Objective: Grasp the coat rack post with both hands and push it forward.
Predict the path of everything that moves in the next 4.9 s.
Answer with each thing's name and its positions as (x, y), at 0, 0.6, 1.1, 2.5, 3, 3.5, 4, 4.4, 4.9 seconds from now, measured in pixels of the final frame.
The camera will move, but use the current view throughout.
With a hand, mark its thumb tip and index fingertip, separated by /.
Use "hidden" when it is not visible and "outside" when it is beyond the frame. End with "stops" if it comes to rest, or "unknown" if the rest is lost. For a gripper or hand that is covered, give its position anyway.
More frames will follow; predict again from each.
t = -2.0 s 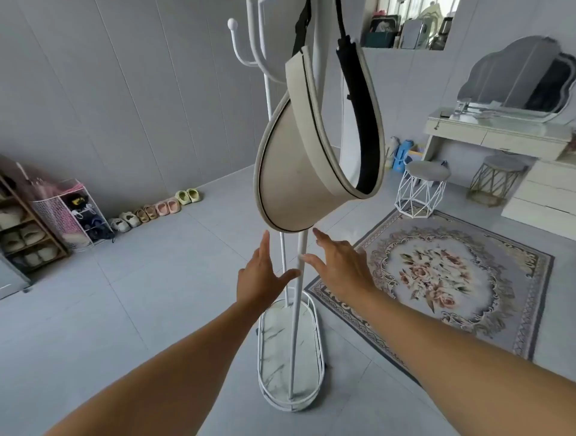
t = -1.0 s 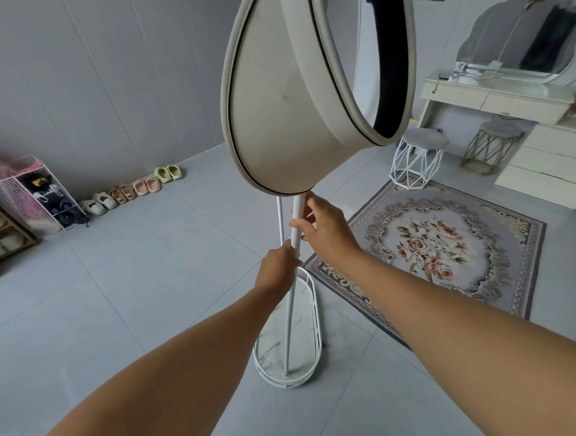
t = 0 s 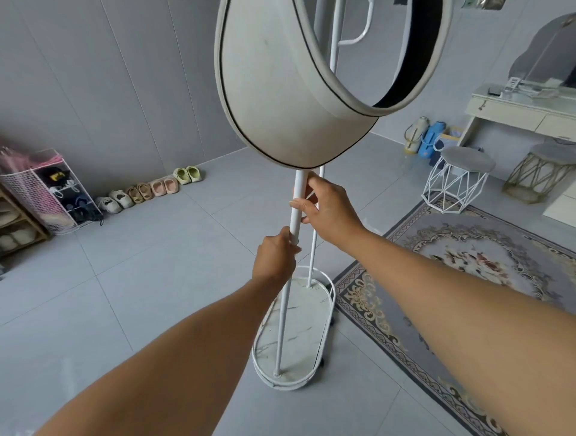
white coat rack with hanging sun visor: (295, 223) (258, 187) (239, 160) (195, 104) (190, 92) (193, 83) (197, 74) (201, 67) (202, 63)
left hand: (288, 245)/(291, 241) (254, 206)/(259, 204) (243, 179)/(243, 179) (200, 121)/(200, 120) (194, 107)/(194, 107) (197, 97)/(197, 96) (201, 87)/(201, 86) (204, 80)/(204, 80) (205, 75)/(206, 74)
right hand: (294, 197)/(301, 192) (251, 160)/(258, 155) (231, 142)/(237, 135) (187, 86)/(195, 85) (182, 75)/(189, 74) (187, 68)/(193, 67) (192, 59)/(198, 59) (197, 55)/(202, 55) (198, 50)/(203, 50)

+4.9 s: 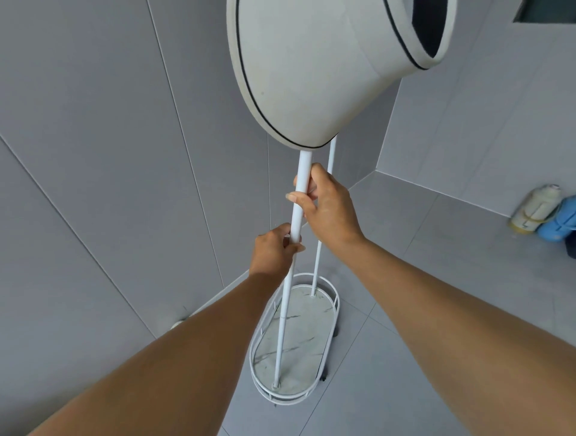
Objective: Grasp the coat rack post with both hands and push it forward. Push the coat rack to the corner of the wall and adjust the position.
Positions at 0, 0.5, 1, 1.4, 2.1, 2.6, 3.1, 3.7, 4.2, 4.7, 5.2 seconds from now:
white coat rack with hanging sun visor: (296, 221) (294, 174) (288, 146) (282, 131) (290, 117) (316, 106) (331, 101) (352, 92) (367, 87) (376, 84) (384, 80)
left hand: (297, 245)/(296, 240) (295, 196)/(295, 194) (288, 163)/(289, 163) (281, 146)/(283, 147) (291, 132)/(292, 132) (316, 120)/(316, 121) (330, 113)/(330, 113) (351, 104)/(350, 105) (366, 100)/(365, 100) (375, 95)/(374, 95) (382, 90)/(380, 90)
right hand: (291, 188)/(305, 184) (290, 144)/(302, 143) (284, 119)/(294, 119) (279, 107)/(287, 108) (287, 94)/(295, 96) (315, 87)/(322, 89) (330, 82)/(336, 84) (352, 74)/(358, 76) (368, 71)/(373, 73) (377, 69)/(383, 70) (385, 64)/(391, 66)

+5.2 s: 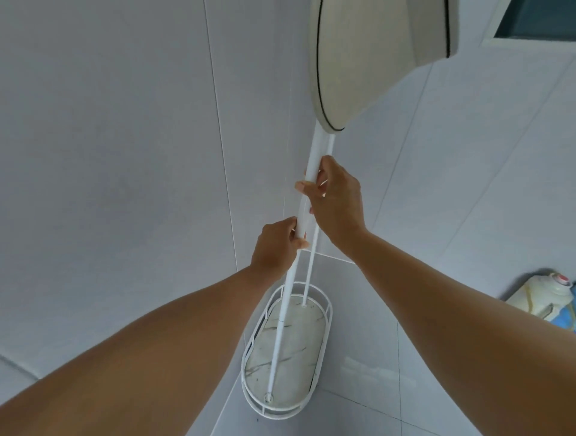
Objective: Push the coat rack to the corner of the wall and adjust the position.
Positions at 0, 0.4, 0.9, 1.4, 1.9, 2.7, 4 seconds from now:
white coat rack with hanging sun visor: (303, 218) (306, 192) (328, 166) (340, 150) (334, 146) (337, 145) (357, 72)
left hand: (302, 239)/(298, 237) (305, 213)/(302, 211) (321, 185)/(322, 186) (335, 169)/(335, 169) (332, 164)/(330, 164) (338, 159)/(333, 162) (361, 73)/(307, 38)
right hand: (299, 176)/(318, 180) (301, 163)/(316, 165) (325, 139)/(338, 142) (339, 127)/(350, 129) (333, 123)/(342, 125) (334, 128)/(342, 122) (365, 89)/(412, 46)

